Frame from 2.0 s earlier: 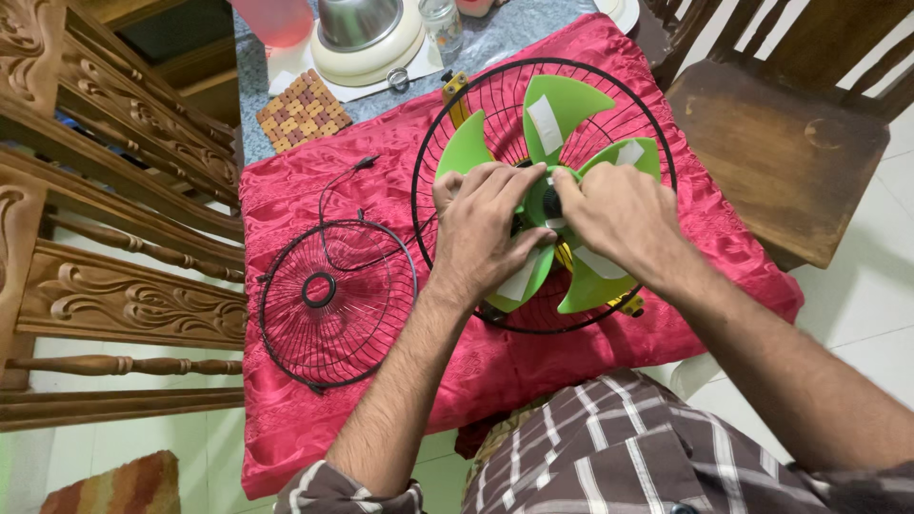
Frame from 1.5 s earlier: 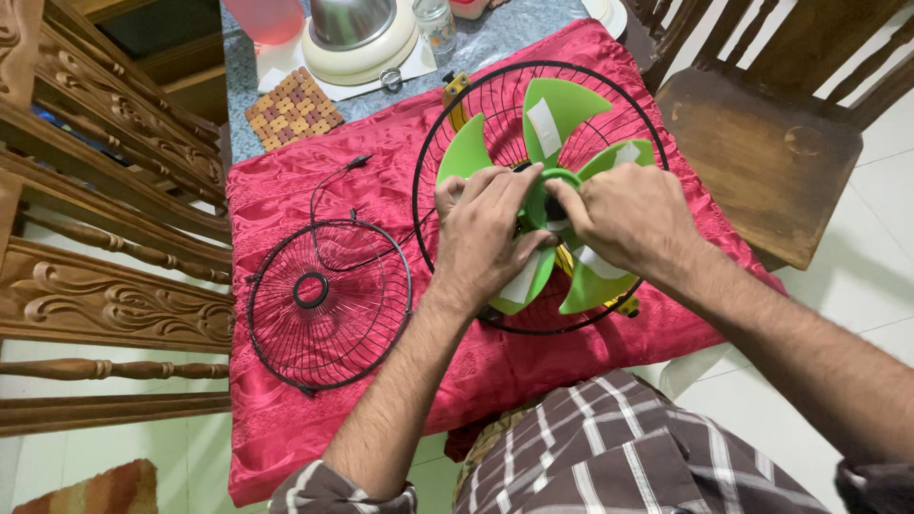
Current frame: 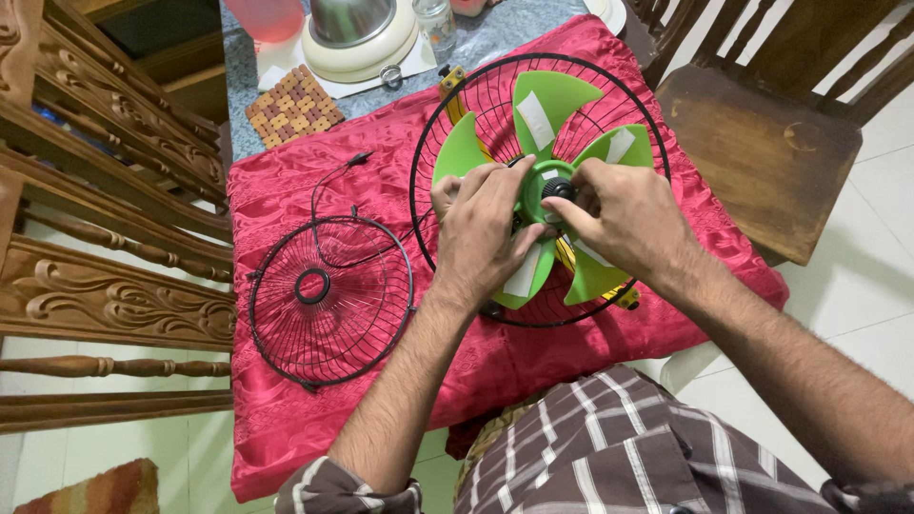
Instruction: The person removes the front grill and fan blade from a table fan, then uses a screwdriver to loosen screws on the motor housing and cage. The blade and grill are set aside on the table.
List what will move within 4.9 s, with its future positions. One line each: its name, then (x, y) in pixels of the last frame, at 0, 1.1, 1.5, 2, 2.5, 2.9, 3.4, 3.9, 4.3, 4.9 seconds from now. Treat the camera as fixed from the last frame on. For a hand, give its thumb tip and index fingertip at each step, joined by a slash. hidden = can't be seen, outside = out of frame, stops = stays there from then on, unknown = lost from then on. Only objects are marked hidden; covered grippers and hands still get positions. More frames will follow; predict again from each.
black blade cap nut: (558, 193) (572, 200) (575, 196) (606, 206) (666, 217) (731, 211) (757, 213) (687, 252) (685, 251) (675, 254)
left hand: (545, 232)/(531, 157) (552, 234)/(532, 167) (552, 226)/(534, 180) (597, 230)/(594, 197) (655, 232)/(660, 211) (713, 224)/(725, 234) (748, 253)/(731, 244) (710, 249)/(695, 233) (627, 226)/(624, 223) (512, 221)/(507, 212)
right hand: (549, 204)/(580, 190) (570, 221)/(583, 209) (583, 212)/(587, 204) (624, 232)/(617, 221) (677, 240)/(693, 203) (747, 225)/(757, 203) (764, 218)/(764, 203) (678, 253)/(690, 244) (684, 236)/(697, 221) (578, 199)/(602, 171)

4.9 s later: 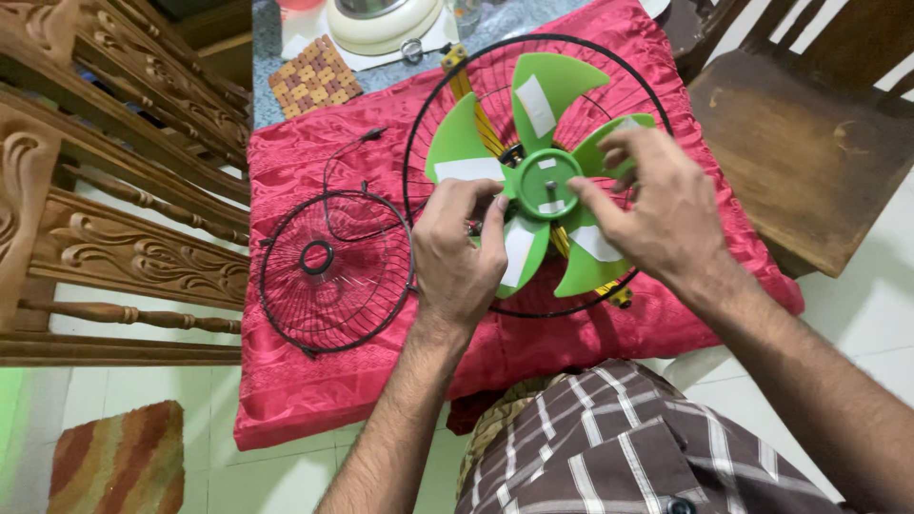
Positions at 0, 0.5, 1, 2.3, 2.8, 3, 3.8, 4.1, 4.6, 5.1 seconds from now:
left hand: (500, 198)/(495, 188) (451, 213)/(440, 207) (464, 219)/(464, 228) (496, 244)/(472, 225) (501, 247)/(473, 224) (503, 241)/(483, 198) (503, 239)/(479, 196) (478, 216)/(469, 212) (428, 89)/(473, 115) (430, 118)/(471, 118)
right hand: (575, 182)/(605, 153) (500, 220)/(539, 134) (512, 198)/(554, 153) (517, 208)/(535, 146) (522, 214)/(538, 138) (513, 212)/(533, 131) (509, 207)/(566, 147) (496, 198)/(560, 148) (543, 227)/(502, 155) (537, 216)/(533, 146)

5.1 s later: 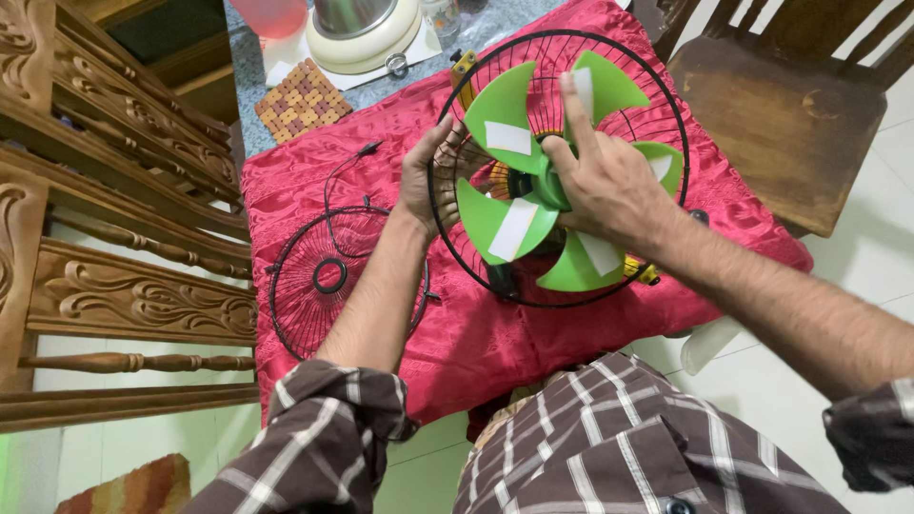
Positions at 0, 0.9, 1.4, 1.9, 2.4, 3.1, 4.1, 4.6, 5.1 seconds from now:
green fan blade: (567, 178) (579, 167) (580, 167) (586, 172) (585, 167) (578, 164) (588, 162) (580, 170) (578, 172)
yellow table fan body with black rear cage: (558, 171) (564, 168) (569, 168) (578, 171) (577, 167) (576, 170) (578, 163) (572, 164) (568, 168)
left hand: (445, 125)/(483, 123) (456, 133)/(490, 114) (459, 132)/(496, 118) (464, 132)/(502, 120) (466, 132)/(499, 108) (460, 137)/(498, 124) (477, 130)/(510, 106) (465, 139)/(495, 108) (461, 145)/(492, 116)
right hand: (557, 210)/(550, 143) (530, 187)/(587, 137) (558, 160)/(623, 196) (565, 216)/(567, 154) (560, 128)/(610, 141) (550, 206)/(532, 134) (546, 159)/(597, 162) (561, 206)/(576, 132) (569, 131)/(607, 182)

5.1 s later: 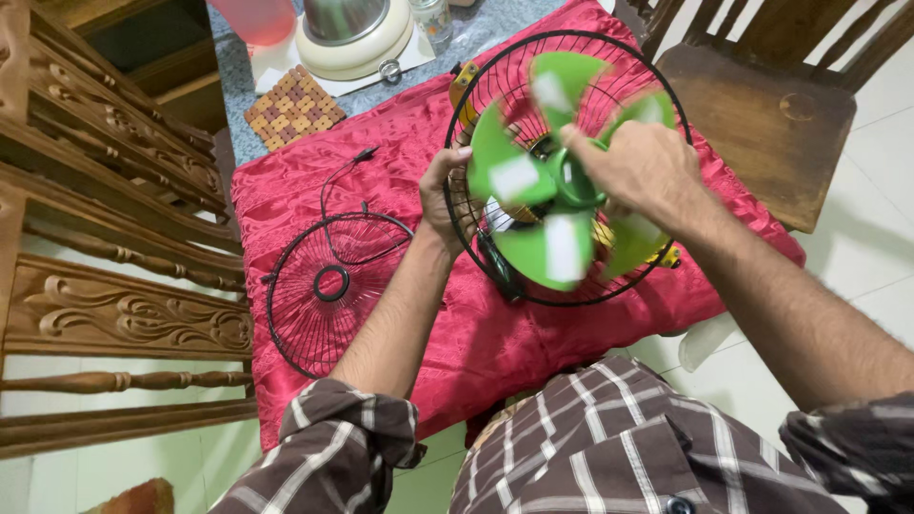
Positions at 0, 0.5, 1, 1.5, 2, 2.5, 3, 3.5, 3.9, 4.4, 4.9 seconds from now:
right hand: (572, 133)/(608, 184) (551, 176)/(632, 121) (550, 196)/(612, 155) (613, 115)/(628, 156) (562, 205)/(579, 131) (548, 167)/(618, 152) (584, 134)/(621, 166) (555, 200)/(568, 125) (552, 183)/(578, 145) (549, 171)/(590, 157) (568, 197)/(601, 79)

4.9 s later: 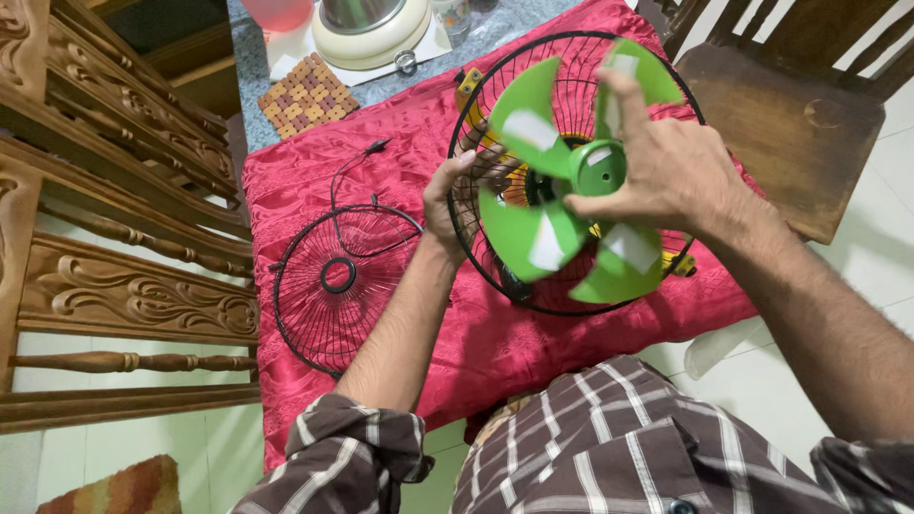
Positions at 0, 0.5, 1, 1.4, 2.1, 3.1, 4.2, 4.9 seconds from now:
green fan blade: (596, 171) (600, 175) (673, 141) (724, 138) (733, 153) (607, 157) (402, 210) (318, 275)
left hand: (463, 159)/(495, 129) (470, 154)/(492, 126) (468, 150)/(492, 123) (468, 148)/(492, 121) (462, 135)/(474, 136) (530, 175)/(536, 163) (331, 268)/(332, 248) (275, 322)/(275, 311)
right hand: (579, 202)/(615, 83) (572, 213)/(572, 131) (708, 88)/(647, 105) (750, 116)/(687, 129) (788, 124)/(709, 111) (579, 185)/(652, 70) (514, 195)/(522, 149) (394, 313)/(387, 269)

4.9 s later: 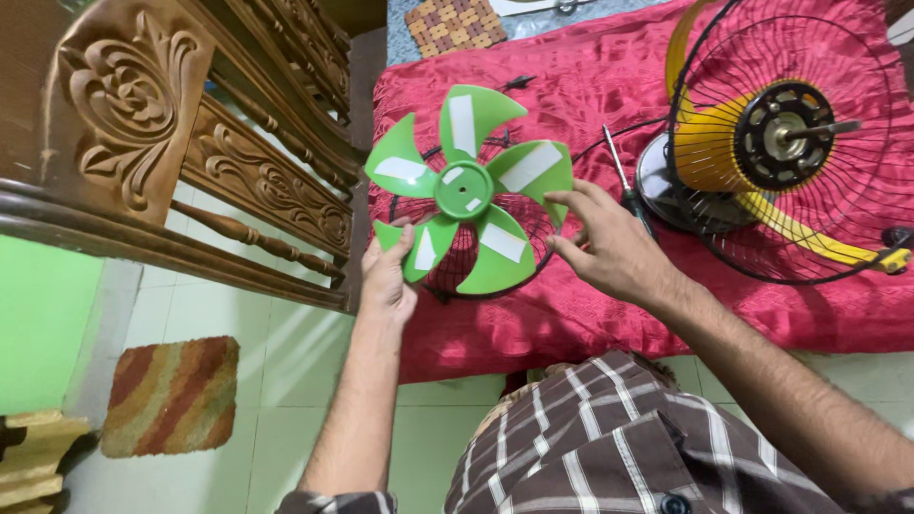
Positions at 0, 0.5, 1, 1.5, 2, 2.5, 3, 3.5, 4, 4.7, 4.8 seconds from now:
green fan blade: (464, 190) (483, 194) (486, 199) (497, 202) stops
screwdriver with dark green handle: (627, 190) (627, 190) (627, 190) (627, 190) (627, 190) (637, 192) (631, 196) (623, 195) (624, 154) (859, 182) (875, 182)
left hand: (409, 226)/(408, 217) (434, 225)/(431, 219) (429, 223)/(404, 230) (494, 189)/(454, 171) (624, 217)/(611, 208) (669, 250)/(636, 240) (667, 244)/(649, 270) (651, 255)/(642, 261) (653, 253)/(641, 220) (765, 268)/(741, 280) (762, 261)/(731, 290)
right hand: (551, 242)/(552, 197) (546, 241)/(551, 198) (554, 241)/(557, 186) (604, 234)/(617, 191) (666, 265)/(674, 249) (705, 288)/(708, 278) (709, 291)/(710, 288) (715, 294)/(709, 301) (750, 243)/(726, 264) (826, 216)/(805, 207) (840, 217)/(821, 214)

